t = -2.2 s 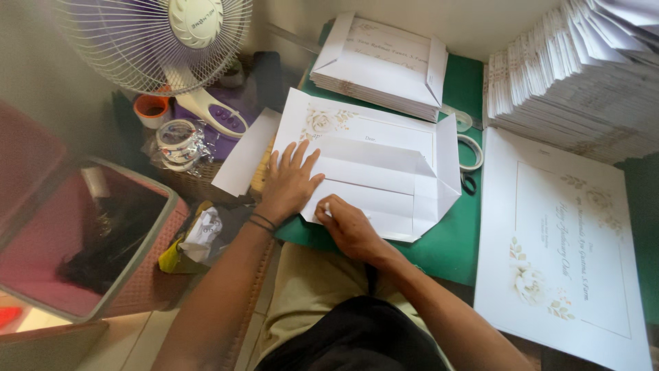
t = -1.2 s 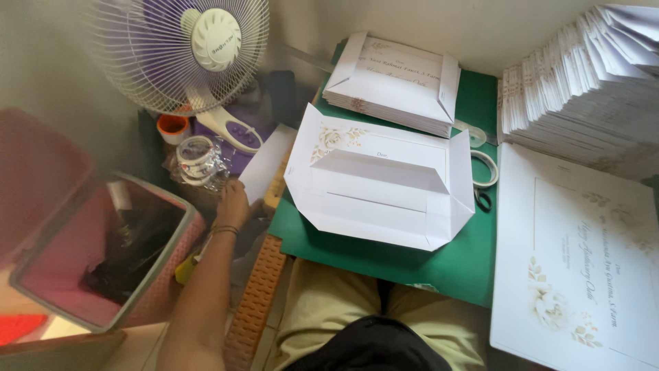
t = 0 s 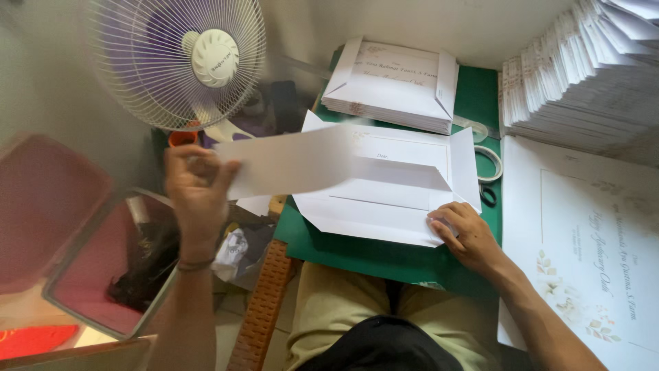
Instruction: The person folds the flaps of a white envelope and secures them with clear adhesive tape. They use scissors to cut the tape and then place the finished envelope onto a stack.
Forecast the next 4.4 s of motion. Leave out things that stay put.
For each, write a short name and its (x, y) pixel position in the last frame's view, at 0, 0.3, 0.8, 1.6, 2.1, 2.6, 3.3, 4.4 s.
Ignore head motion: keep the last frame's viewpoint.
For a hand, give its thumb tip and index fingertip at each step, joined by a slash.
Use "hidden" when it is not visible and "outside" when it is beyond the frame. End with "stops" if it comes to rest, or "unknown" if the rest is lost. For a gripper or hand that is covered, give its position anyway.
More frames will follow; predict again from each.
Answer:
white floral envelope: (391, 185) (376, 180) (387, 181) (387, 177) (382, 178) (378, 177) (382, 177) (388, 177)
white paper strip: (286, 163) (377, 200) (386, 201) (385, 199) (394, 199) (384, 200) (393, 196) (404, 202)
left hand: (235, 162)/(216, 154) (309, 198)/(306, 189) (325, 208)/(323, 187) (319, 204)/(319, 186) (394, 237)/(381, 207) (396, 234)/(376, 208) (324, 203)/(313, 158) (334, 193)/(315, 176)
right hand: (436, 224)/(432, 219) (452, 213)/(448, 185) (450, 220)/(450, 211) (449, 225)/(451, 214) (447, 211)/(438, 203) (439, 212)/(430, 207) (338, 212)/(356, 213) (351, 202)/(365, 212)

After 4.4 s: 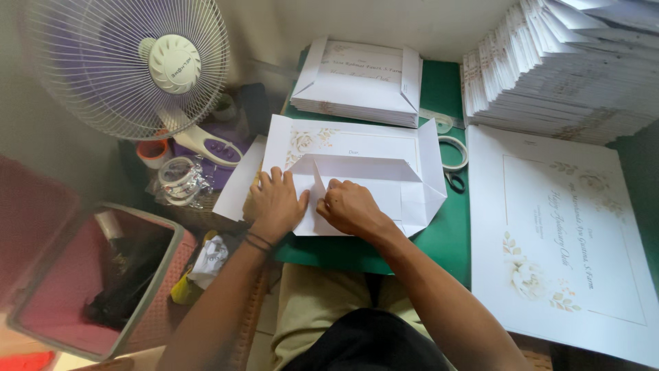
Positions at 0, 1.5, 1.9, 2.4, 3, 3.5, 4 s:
white floral envelope: (355, 173) (355, 163) (354, 175) (350, 166) (526, 180) outside outside
white floral envelope: (358, 76) (358, 76) (358, 76) (358, 76) (358, 76) (358, 76) (353, 98)
white paper strip: (373, 196) (353, 186) hidden hidden hidden hidden hidden
left hand: (305, 193)/(285, 178) (300, 205)/(292, 178) (333, 186)/(298, 150) (318, 197)/(293, 158) (312, 195)/(288, 164) (330, 211)/(319, 181) (337, 215)/(324, 179)
right hand: (321, 201)/(337, 210) (401, 221)/(412, 196) (388, 158)/(397, 159) (378, 192)/(397, 156) (509, 210)/(534, 196) (431, 148)/(435, 123) (363, 143)/(366, 144)

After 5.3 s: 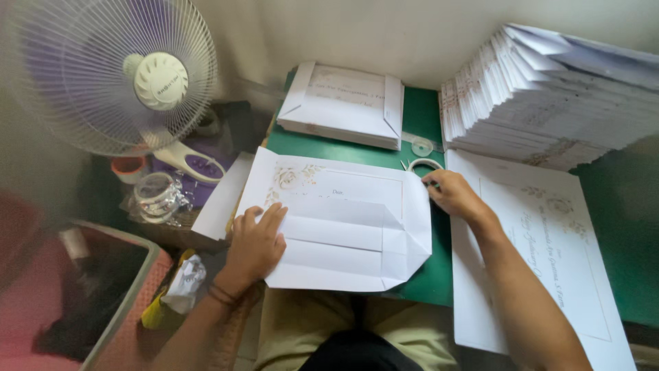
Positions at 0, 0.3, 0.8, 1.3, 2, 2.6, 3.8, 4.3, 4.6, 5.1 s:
white floral envelope: (335, 222) (337, 260) (333, 258) (343, 247) (328, 255) (295, 248) (291, 253) (293, 243) (316, 203) (318, 203)
white tape roll: (424, 172) (441, 166) (399, 259) (414, 254) (401, 256) (347, 197) (345, 266) (400, 223) (388, 237) (390, 237)
black-handled scissors: (420, 178) (420, 178) (420, 178) (420, 178) (420, 178) (413, 192) (401, 201) (416, 209) stops
left hand: (282, 238)/(283, 209) (293, 290)/(289, 249) (329, 265)/(332, 270) (291, 229)/(281, 230) (390, 244)/(392, 241) (334, 195)/(338, 222) (345, 255)/(345, 249) (296, 303)/(318, 274) (351, 249)/(342, 241) (340, 252)/(339, 244)
right hand: (431, 188)/(426, 181) (439, 175)/(437, 178) (424, 262)/(413, 267) (406, 237)/(401, 237) (427, 217)/(429, 216) (419, 219)/(424, 203) (417, 219)/(420, 215) (409, 228)/(407, 218) (389, 240)/(390, 239) (390, 234)/(393, 232)

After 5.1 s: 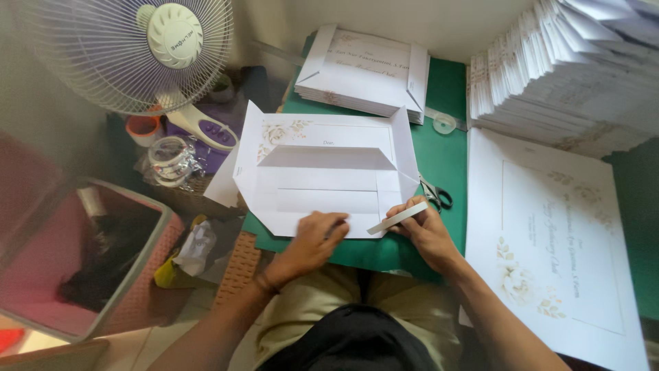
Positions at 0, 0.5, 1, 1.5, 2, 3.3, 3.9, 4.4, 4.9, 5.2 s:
white tape roll: (402, 216) (405, 212) (394, 242) (412, 247) (417, 258) (397, 212) (385, 235) (430, 182) (383, 194) (383, 194)
black-handled scissors: (432, 192) (432, 192) (432, 192) (432, 192) (432, 192) (442, 199) (436, 178) (451, 168) stops
left hand: (347, 227)/(346, 219) (361, 227)/(360, 220) (279, 223)/(273, 224) (283, 225)/(258, 208) (325, 228)/(330, 223) (384, 204)/(378, 223) (371, 220)/(364, 221) (296, 191)/(272, 156) (305, 207)/(284, 175) (305, 203)/(287, 170)
right hand: (401, 213)/(405, 211) (405, 210)/(409, 209) (396, 219)/(387, 215) (401, 227)/(392, 227) (399, 242)/(390, 230) (464, 195)/(449, 190) (439, 197)/(448, 202) (420, 201)/(423, 196) (321, 180)/(320, 171) (299, 157)/(302, 153)

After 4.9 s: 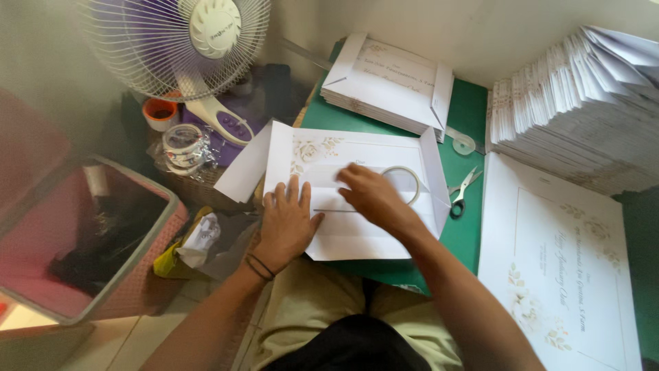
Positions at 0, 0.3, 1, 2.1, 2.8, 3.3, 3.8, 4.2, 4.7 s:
white floral envelope: (355, 194) (356, 192) (358, 188) (361, 185) (362, 182) (364, 178) (360, 179) stops
left hand: (322, 216)/(305, 182) (322, 212)/(308, 178) (317, 205)/(310, 179) (317, 195)/(311, 170) (320, 193)/(313, 168) (320, 192)/(314, 166) (317, 196)/(310, 171) (323, 198)/(310, 171) (322, 194)/(310, 168)
right hand: (341, 191)/(342, 182) (318, 166)/(321, 162) (316, 167)/(324, 166) (302, 244)/(302, 240) (314, 241)/(311, 235) (351, 236)/(348, 235) (583, 314)/(579, 320) (467, 276)/(467, 266) (355, 247)/(357, 242)

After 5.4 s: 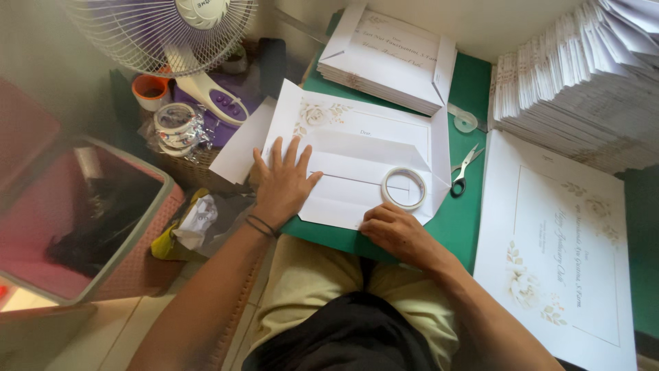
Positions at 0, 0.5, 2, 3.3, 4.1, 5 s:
white paper strip: (240, 144) (240, 144) (240, 144) (251, 125) (248, 143) (370, 184)
white tape roll: (403, 189) (403, 189) (403, 189) (403, 189) (404, 199) (500, 165)
left hand: (321, 174)/(307, 147) (321, 176)/(308, 149) (320, 175)/(308, 147) (241, 134)/(230, 127) (230, 166)/(222, 157) (300, 176)/(301, 159)
right hand: (366, 233)/(361, 227) (365, 232)/(360, 222) (356, 231)/(359, 228) (587, 305)/(593, 298) (415, 215)/(410, 207) (429, 191)/(436, 171)

